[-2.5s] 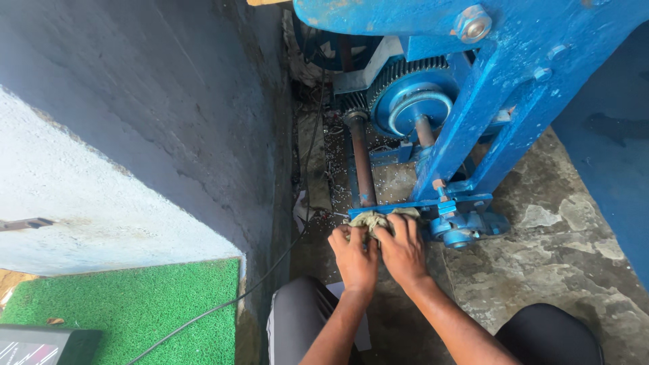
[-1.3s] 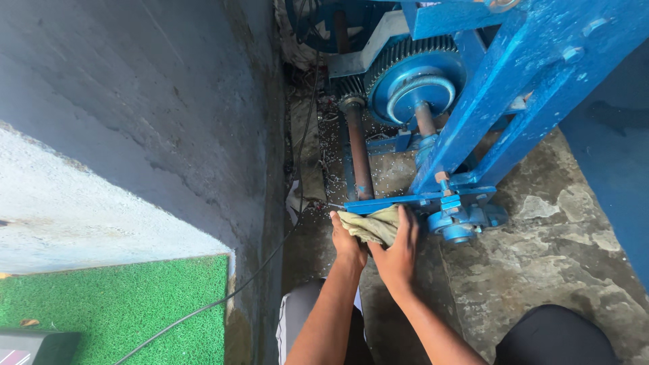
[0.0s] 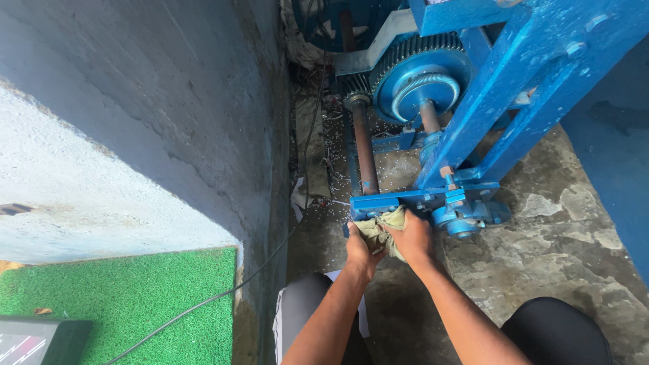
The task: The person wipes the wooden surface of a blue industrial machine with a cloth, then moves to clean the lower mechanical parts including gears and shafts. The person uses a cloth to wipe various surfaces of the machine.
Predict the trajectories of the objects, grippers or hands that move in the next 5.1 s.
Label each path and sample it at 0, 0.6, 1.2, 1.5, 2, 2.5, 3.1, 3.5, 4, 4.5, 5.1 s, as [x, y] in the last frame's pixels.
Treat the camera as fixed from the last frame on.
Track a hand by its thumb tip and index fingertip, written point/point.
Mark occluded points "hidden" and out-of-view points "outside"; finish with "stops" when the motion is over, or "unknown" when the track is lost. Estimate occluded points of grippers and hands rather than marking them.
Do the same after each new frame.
pale green cloth rag: [381, 228] [397, 239] [412, 226] [450, 224] [543, 214] [500, 207] [496, 205] stops
left hand: [351, 222]/[374, 222] [363, 226]/[383, 233] [379, 213]/[385, 226] [410, 191]/[426, 209] [441, 176]/[452, 190] [452, 182]/[446, 193] [451, 180]/[446, 195] [451, 189]/[444, 197] [457, 189]/[449, 197] [453, 190]/[446, 198] [459, 190]/[449, 195]
right hand: [383, 225]/[396, 214] [401, 223]/[402, 220] [398, 232]/[413, 210] [441, 225]/[463, 200] [546, 197]/[569, 185] [494, 195]/[515, 186] [487, 198]/[511, 189] [487, 198]/[511, 189] stops

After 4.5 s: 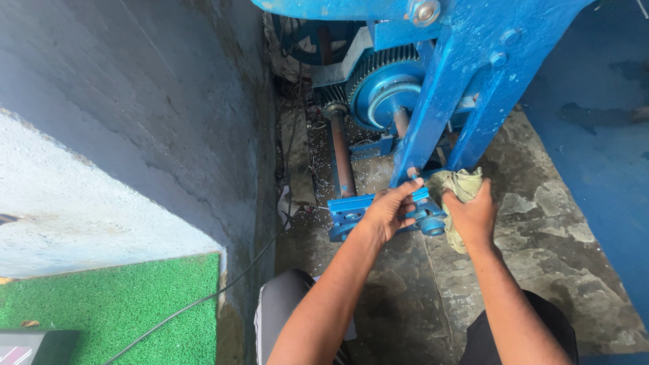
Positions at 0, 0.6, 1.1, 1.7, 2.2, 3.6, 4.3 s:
pale green cloth rag: [456, 195] [455, 194] [455, 194] [455, 195] [456, 195] [456, 191] [440, 200]
left hand: [416, 183]/[412, 192] [420, 183]/[415, 189] [419, 183]/[412, 191] [422, 182]/[415, 192] [419, 183]/[412, 189] [433, 209]/[418, 204] [428, 209]/[419, 204]
right hand: [446, 190]/[468, 181] [445, 191]/[466, 182] [445, 191]/[466, 181] [446, 190]/[466, 182] [447, 191]/[467, 182] [449, 193]/[478, 170] [431, 213]/[429, 190]

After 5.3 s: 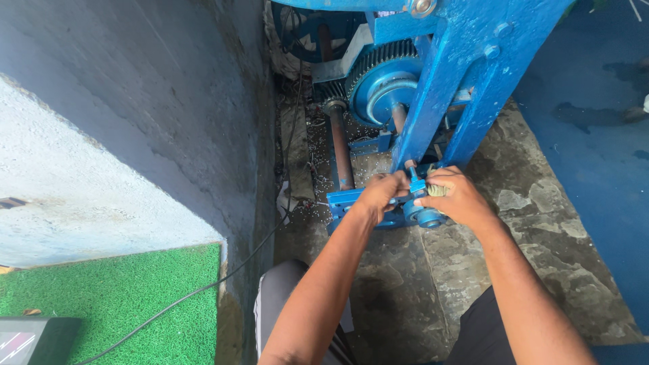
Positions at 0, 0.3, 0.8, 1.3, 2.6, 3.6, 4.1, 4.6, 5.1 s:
pale green cloth rag: [437, 190] [437, 188] [437, 189] [436, 190] [436, 192] [456, 207] [449, 195] [435, 191] [451, 197]
left hand: [409, 175]/[411, 181] [415, 174]/[412, 183] [418, 175]/[411, 183] [417, 175]/[411, 181] [409, 165]/[406, 178] [404, 168]/[407, 177] [364, 178]/[362, 178] [359, 175]/[357, 175] [361, 177]/[356, 178]
right hand: [419, 207]/[424, 187] [419, 206]/[424, 187] [419, 206]/[423, 189] [419, 207]/[424, 190] [419, 209]/[423, 190] [442, 195]/[435, 184] [449, 189]/[447, 171] [433, 188]/[430, 170] [455, 188]/[457, 174]

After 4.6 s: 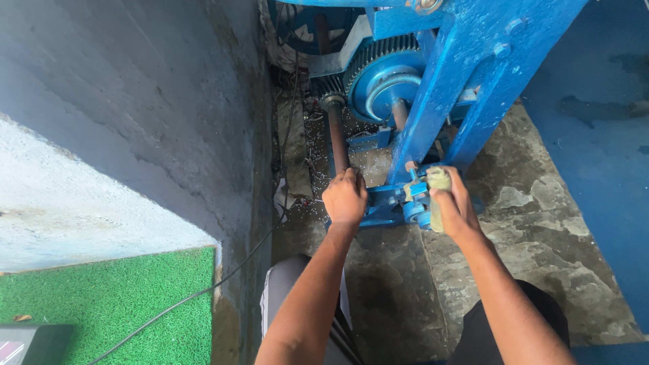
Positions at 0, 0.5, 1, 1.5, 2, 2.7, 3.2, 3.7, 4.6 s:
pale green cloth rag: [437, 193] [452, 198] [462, 195] [474, 144] [444, 162] [448, 168] [451, 172] [435, 197] [443, 206]
right hand: [435, 189]/[432, 171] [457, 189]/[458, 175] [476, 175]/[494, 164] [481, 111]/[506, 105] [454, 120]/[465, 88] [462, 108]/[462, 91] [460, 134]/[456, 118] [419, 201]/[436, 173] [466, 181]/[474, 178]

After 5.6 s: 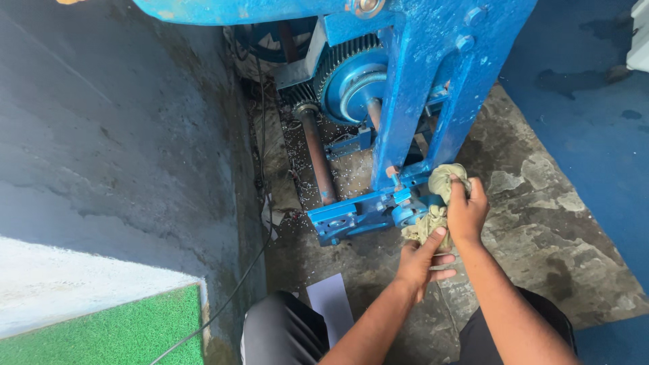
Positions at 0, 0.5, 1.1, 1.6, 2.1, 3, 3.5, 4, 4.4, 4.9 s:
pale green cloth rag: [437, 206] [442, 223] [427, 230] [426, 214] [421, 214] [423, 218] [427, 232] [421, 239] [409, 250] [390, 249]
left hand: [441, 231]/[441, 237] [436, 254]/[431, 263] [382, 228]/[394, 227] [386, 215]/[389, 208] [396, 222]/[386, 219] [414, 238]/[410, 221] [397, 235]/[391, 229] [386, 237]/[382, 234] [372, 245]/[368, 240] [365, 250]/[371, 236]
right hand: [455, 179]/[457, 188] [462, 192]/[453, 196] [457, 192]/[447, 191] [434, 204]/[443, 198] [423, 217]/[431, 215] [433, 224]/[441, 216] [446, 214]/[444, 202] [442, 222]/[439, 215] [427, 241]/[420, 240] [405, 246]/[392, 247]

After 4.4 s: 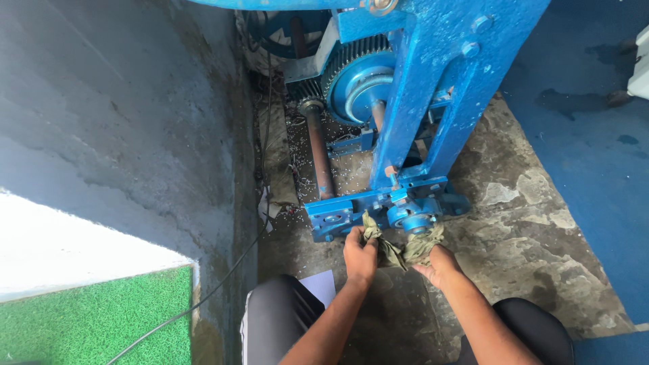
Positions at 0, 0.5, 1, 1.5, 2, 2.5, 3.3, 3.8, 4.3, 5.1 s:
pale green cloth rag: [408, 247] [390, 244] [369, 240] [369, 226] [363, 226] [362, 220] [396, 222] [437, 180] [443, 183] [334, 192]
left hand: [373, 239]/[369, 233] [367, 241]/[374, 228] [347, 238]/[352, 219] [327, 217]/[324, 200] [328, 212]/[324, 194] [325, 213]/[324, 194] [324, 213]/[323, 194] [324, 214]/[323, 194] [324, 214]/[321, 193] [319, 188]/[345, 187]
right hand: [426, 242]/[419, 240] [404, 243]/[391, 244] [374, 236]/[363, 234] [382, 226]/[377, 222] [372, 217]/[361, 209] [374, 206]/[366, 201] [421, 225]/[407, 204] [450, 185]/[453, 172] [458, 183]/[463, 171] [353, 207]/[360, 174]

